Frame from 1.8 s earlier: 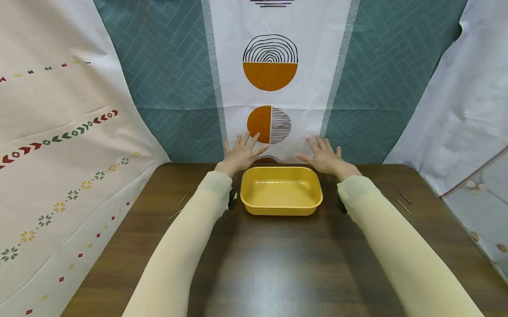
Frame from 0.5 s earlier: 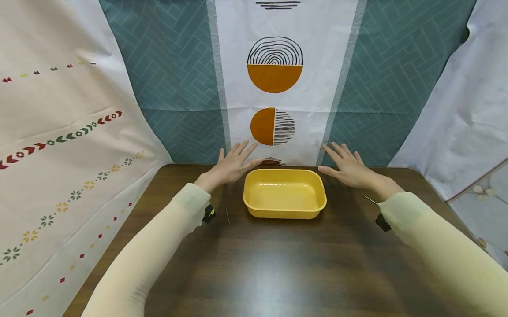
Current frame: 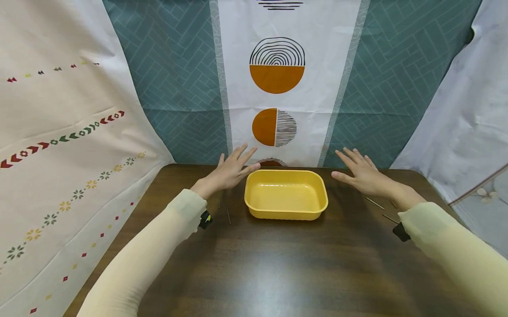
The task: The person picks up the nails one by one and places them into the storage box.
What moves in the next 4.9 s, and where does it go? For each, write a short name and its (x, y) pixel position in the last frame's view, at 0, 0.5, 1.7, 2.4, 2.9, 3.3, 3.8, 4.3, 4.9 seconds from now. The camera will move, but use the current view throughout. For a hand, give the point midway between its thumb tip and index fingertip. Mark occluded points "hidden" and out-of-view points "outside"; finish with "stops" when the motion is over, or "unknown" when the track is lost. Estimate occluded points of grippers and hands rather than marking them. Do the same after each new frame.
left hand: (255, 156) (252, 160) (251, 174) (250, 174) (248, 176) (249, 178) stops
right hand: (333, 162) (347, 169) (368, 178) (373, 181) (374, 184) (374, 187) (374, 189) stops

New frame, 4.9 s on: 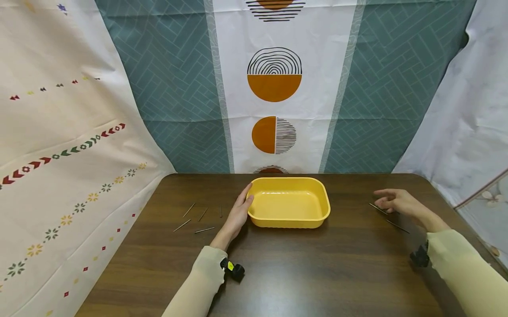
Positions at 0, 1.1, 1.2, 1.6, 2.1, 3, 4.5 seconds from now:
thin metal nail: (379, 209) (379, 206) (379, 205) (378, 199) (367, 194) (349, 188) (318, 186)
right hand: (375, 198) (374, 202) (374, 201) (372, 194) (360, 190) (343, 184) (314, 181)

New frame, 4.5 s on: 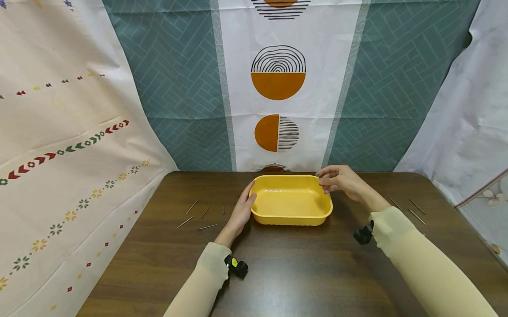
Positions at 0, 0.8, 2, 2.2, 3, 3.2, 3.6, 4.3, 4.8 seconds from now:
thin metal nail: (321, 184) (301, 185) (283, 188) (280, 188) (273, 190) (272, 194) (274, 199) (276, 202) (278, 204)
right hand: (316, 179) (297, 180) (278, 182) (276, 182) (269, 183) (269, 185) (270, 190) (270, 197) (272, 200)

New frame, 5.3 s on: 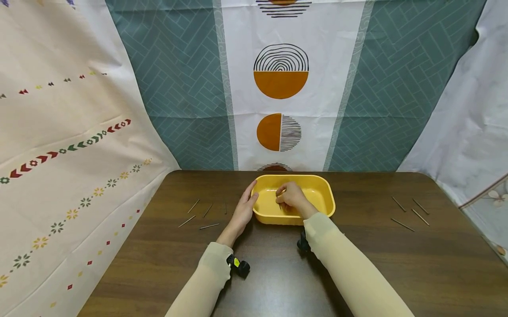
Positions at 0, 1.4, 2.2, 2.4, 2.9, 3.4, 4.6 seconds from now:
right hand: (274, 199) (288, 185) (314, 173) (320, 173) (335, 174) (361, 177) (398, 184)

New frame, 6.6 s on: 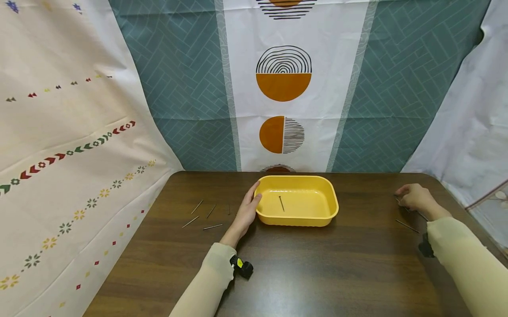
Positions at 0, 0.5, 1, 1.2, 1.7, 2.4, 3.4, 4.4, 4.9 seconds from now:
thin metal nail: hidden hidden (398, 201) (395, 197) (384, 190) (366, 184) (347, 184) (329, 188) (315, 192)

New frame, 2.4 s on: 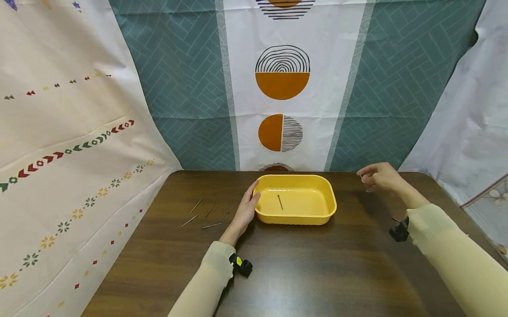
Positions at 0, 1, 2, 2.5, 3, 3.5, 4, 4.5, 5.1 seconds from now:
thin metal nail: (363, 181) (345, 182) (327, 185) (314, 190) (304, 194) (295, 198) (289, 199) (284, 201) (283, 202)
right hand: (359, 177) (339, 177) (321, 178) (309, 183) (299, 188) (290, 189) (284, 192) (279, 193) (279, 196)

